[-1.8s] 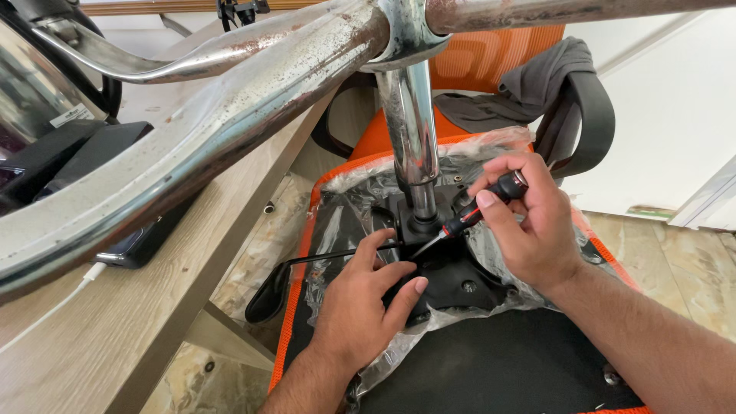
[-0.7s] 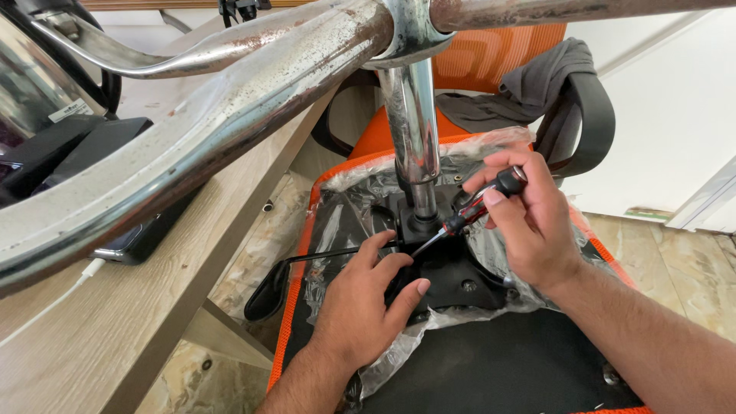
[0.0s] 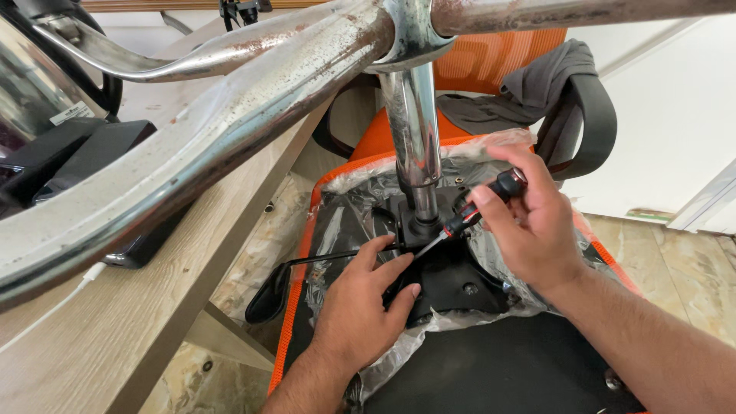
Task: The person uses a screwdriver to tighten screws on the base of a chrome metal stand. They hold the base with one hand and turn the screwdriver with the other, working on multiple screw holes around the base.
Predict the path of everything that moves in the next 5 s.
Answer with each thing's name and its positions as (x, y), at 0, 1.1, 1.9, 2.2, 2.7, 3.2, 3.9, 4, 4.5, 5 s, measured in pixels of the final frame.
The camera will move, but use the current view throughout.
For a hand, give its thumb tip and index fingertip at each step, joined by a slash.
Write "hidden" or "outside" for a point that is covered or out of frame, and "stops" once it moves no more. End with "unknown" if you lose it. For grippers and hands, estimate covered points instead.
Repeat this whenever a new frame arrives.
left hand: (415, 290)/(409, 255) (413, 292)/(409, 259) (414, 294)/(410, 260) (413, 294)/(411, 259) (413, 296)/(411, 258) (410, 296)/(407, 258) (416, 298)/(407, 260) (416, 299)/(407, 260) (413, 299)/(402, 253) (411, 294)/(396, 245)
right hand: (480, 194)/(488, 155) (484, 187)/(493, 176) (482, 194)/(489, 164) (472, 192)/(490, 178) (486, 187)/(490, 176) (487, 196)/(490, 176) (483, 191)/(494, 181) stops

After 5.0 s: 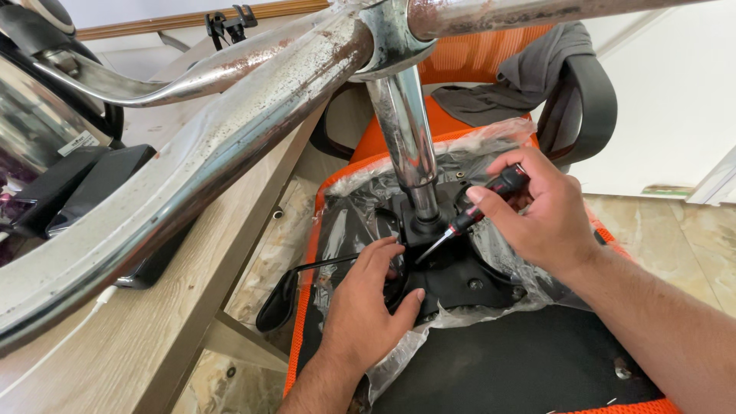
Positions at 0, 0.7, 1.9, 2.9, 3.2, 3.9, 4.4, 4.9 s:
left hand: (418, 295)/(400, 247) (404, 275)/(365, 245) stops
right hand: (478, 195)/(493, 178) (480, 193)/(498, 186) (483, 191)/(495, 181) (463, 212)/(487, 188) (469, 207)/(492, 190) (474, 208)/(481, 171) (476, 204)/(484, 181) (480, 194)/(492, 182)

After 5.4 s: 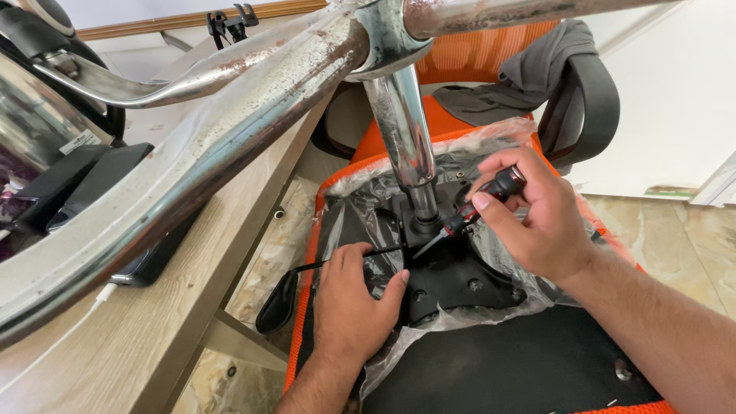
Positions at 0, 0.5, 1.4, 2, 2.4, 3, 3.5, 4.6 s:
black and red screwdriver: (468, 213) (467, 216) (469, 215) (468, 216) (469, 215) (470, 215) (469, 215) (459, 244)
right hand: (481, 199)/(486, 173) (476, 198)/(486, 181) (479, 199)/(486, 168) (486, 193)/(487, 172) (484, 191)/(489, 169) (485, 188)/(494, 186) (499, 189)/(491, 180) (471, 201)/(477, 207)

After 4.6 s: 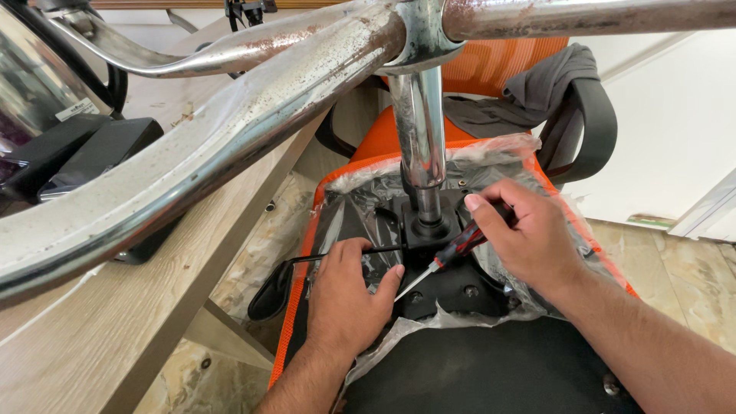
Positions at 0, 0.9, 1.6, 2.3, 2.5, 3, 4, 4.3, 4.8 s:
black and red screwdriver: (459, 246) (476, 233) (463, 248) (465, 225) (464, 228) (467, 232) (457, 243) (458, 222) (468, 210)
left hand: (397, 271)/(366, 246) (397, 271)/(366, 246) (399, 271)/(368, 246) (398, 272)/(367, 247) (399, 273)/(368, 243) (399, 272)/(381, 251) (420, 308)/(416, 254) (418, 308)/(416, 256) (418, 305)/(415, 262)
right hand: (474, 205)/(479, 211) (482, 205)/(498, 195) (439, 256)/(448, 226) (441, 244)/(465, 185) (434, 254)/(438, 214) (425, 254)/(444, 235) (426, 258)/(441, 234) (436, 240)/(450, 210) (467, 210)/(488, 161)

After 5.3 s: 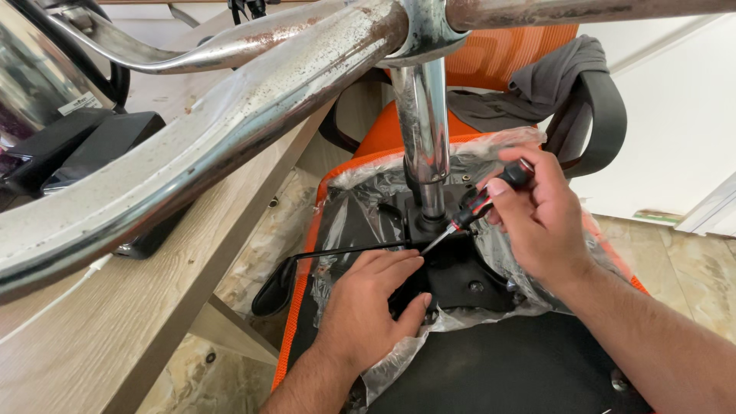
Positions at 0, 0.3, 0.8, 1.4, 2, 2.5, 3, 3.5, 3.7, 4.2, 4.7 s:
right hand: (494, 187)/(502, 162) (484, 191)/(510, 176) (483, 195)/(499, 165) (505, 186)/(501, 172) (512, 183)/(501, 176) (510, 187)/(504, 171) (504, 181)/(498, 170) (519, 174)/(506, 176) (513, 172)/(510, 184) (510, 177)/(511, 192) (487, 196)/(503, 187)

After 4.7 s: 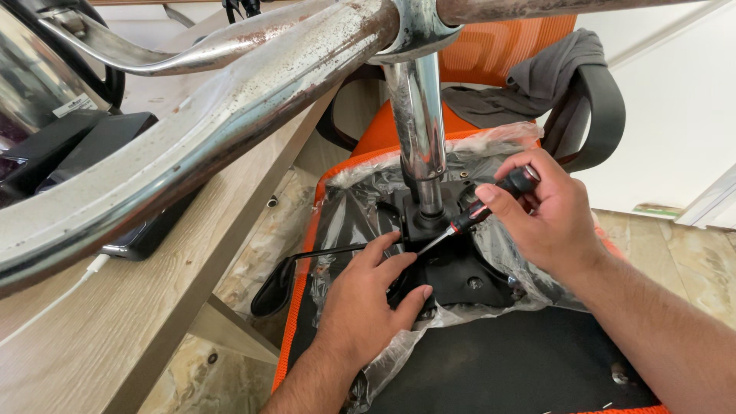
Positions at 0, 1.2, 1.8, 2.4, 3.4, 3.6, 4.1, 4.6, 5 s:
right hand: (485, 191)/(501, 182) (488, 188)/(501, 161) (490, 187)/(499, 161) (486, 187)/(500, 179) (499, 196)/(502, 170) (490, 191)/(500, 181) (491, 189)/(498, 162) (493, 187)/(500, 173) (492, 195)/(493, 154)

